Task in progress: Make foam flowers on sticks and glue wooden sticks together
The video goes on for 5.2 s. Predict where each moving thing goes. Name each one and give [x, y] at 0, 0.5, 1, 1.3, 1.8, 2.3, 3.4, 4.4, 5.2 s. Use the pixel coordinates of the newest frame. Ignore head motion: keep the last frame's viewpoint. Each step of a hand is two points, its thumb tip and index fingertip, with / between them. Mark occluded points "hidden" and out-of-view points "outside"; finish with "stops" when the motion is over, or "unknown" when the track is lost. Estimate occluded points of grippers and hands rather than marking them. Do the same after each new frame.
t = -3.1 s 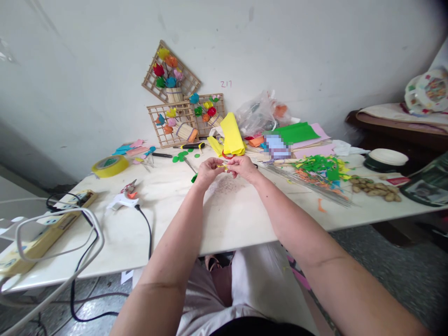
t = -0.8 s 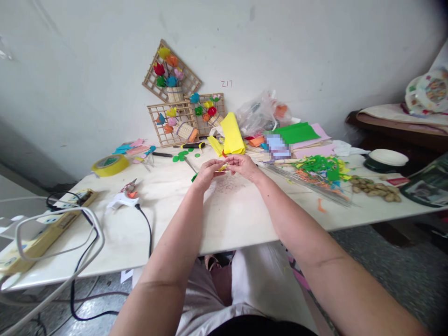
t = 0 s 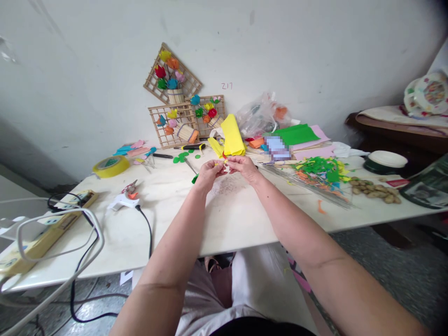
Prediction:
small yellow paper strip: [225, 163] [228, 165] [227, 164] [226, 160] hidden hidden hidden [209, 159] [211, 159]
green flower on a stick: [195, 179] [195, 179] [195, 179] [195, 179] [195, 179] [201, 180] [205, 146] [203, 158] [205, 159]
left hand: [226, 163]/[223, 166] [230, 166]/[226, 168] [228, 163]/[225, 166] [222, 159]/[220, 164] [228, 165]/[223, 170] [213, 157]/[210, 163] [199, 155]/[201, 158] [205, 161]/[204, 163] [205, 163]/[204, 168]
right hand: [226, 163]/[225, 162] [227, 163]/[229, 166] [228, 162]/[229, 163] [227, 162]/[226, 162] [226, 171]/[219, 158] [224, 165]/[227, 168] [230, 157]/[230, 159] [212, 159]/[211, 161] [215, 159]/[214, 161]

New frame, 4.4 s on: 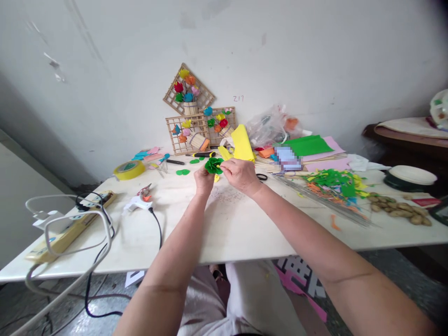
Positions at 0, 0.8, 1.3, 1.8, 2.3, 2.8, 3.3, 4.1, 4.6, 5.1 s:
small yellow paper strip: [219, 167] [222, 167] [224, 167] [226, 167] [226, 166] [224, 167] [224, 167] [228, 169] stops

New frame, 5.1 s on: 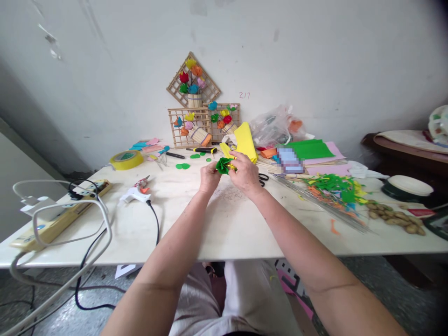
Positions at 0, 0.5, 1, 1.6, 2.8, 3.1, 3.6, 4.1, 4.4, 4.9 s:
small yellow paper strip: [231, 167] [232, 167] [230, 166] [233, 165] [233, 162] [230, 163] [221, 156] [214, 149] [213, 149] [211, 152]
green flower on a stick: [223, 166] [224, 166] [223, 168] [224, 166] [226, 166] [224, 166] [217, 158] [209, 152] [209, 153] [207, 156]
black-handled scissors: [262, 177] [262, 177] [262, 177] [262, 177] [262, 177] [262, 177] [262, 177] [250, 175] [250, 175] [252, 161]
left hand: [222, 169]/[221, 173] [222, 169]/[222, 167] [221, 170]/[222, 170] [222, 168]/[221, 164] [227, 171]/[227, 169] [223, 169]/[222, 170] [220, 163]/[216, 161] [215, 157]/[210, 157] [215, 158]/[210, 158] [211, 160]/[206, 162]
right hand: [233, 168]/[226, 168] [233, 168]/[227, 166] [232, 169]/[227, 171] [233, 166]/[228, 166] [234, 163]/[228, 160] [231, 165]/[222, 152] [247, 155]/[244, 153] [257, 180]/[254, 175] [257, 179]/[254, 177] [252, 156]/[249, 165]

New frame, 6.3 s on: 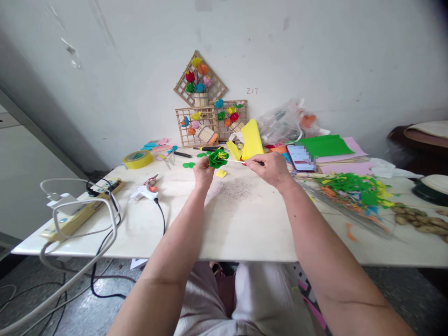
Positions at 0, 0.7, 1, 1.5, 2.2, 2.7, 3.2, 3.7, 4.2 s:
small yellow paper strip: [221, 156] [223, 161] [225, 164] [226, 166] [224, 162] [222, 159] stops
green flower on a stick: [218, 159] [220, 164] [223, 167] [224, 168] [221, 165] [219, 162] stops
black-handled scissors: [246, 162] [242, 164] [240, 165] [235, 166] [229, 165] [228, 167] [237, 169] [239, 168] [234, 168]
left hand: [217, 162]/[215, 161] [219, 165]/[219, 163] [218, 169]/[220, 162] [223, 171]/[226, 169] [224, 167]/[224, 167] [223, 164]/[222, 163] stops
right hand: [247, 162]/[246, 164] [243, 164]/[247, 166] [242, 164]/[248, 168] [239, 160]/[247, 161] [233, 161]/[239, 160] [232, 165]/[238, 168] [239, 168]/[246, 173] [243, 167]/[248, 171] [236, 167]/[242, 171]

